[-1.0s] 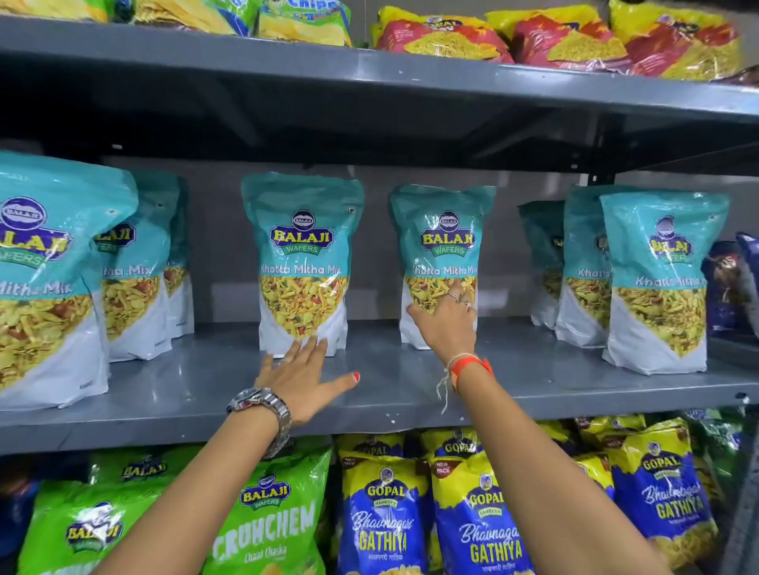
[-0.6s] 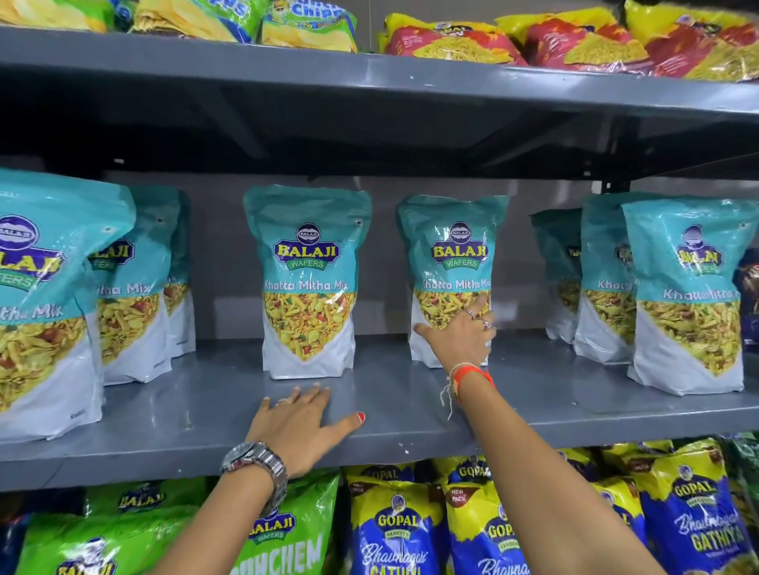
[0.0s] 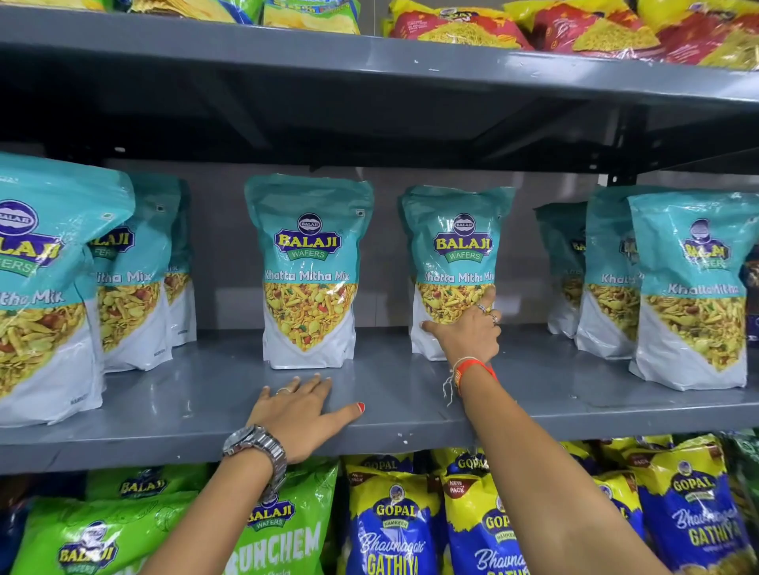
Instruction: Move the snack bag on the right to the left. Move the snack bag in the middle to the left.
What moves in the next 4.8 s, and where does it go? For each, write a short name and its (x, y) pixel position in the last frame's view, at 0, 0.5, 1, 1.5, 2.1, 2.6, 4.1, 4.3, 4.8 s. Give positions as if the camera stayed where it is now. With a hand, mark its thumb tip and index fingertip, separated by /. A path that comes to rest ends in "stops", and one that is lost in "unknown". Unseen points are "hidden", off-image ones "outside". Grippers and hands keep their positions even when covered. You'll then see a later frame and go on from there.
teal Balaji Khatta Mitha Mix bag: (458, 273) (471, 276) (484, 280) stops
teal Balaji Khatta Mitha Mix bag: (308, 272) (308, 272) (308, 272) (308, 272) (308, 272) (304, 270) (282, 287) stops
left hand: (359, 407)/(331, 373) (360, 408)/(329, 375) (359, 406)/(328, 376) (357, 404)/(327, 375) (252, 405)/(227, 382) (196, 407)/(184, 382) stops
right hand: (421, 322)/(496, 291) (431, 333)/(511, 297) (448, 351)/(536, 306) (445, 355)/(542, 305) (330, 338)/(376, 280) (263, 324)/(348, 280) (226, 368)/(348, 300) (209, 361)/(348, 301) (222, 368)/(341, 308)

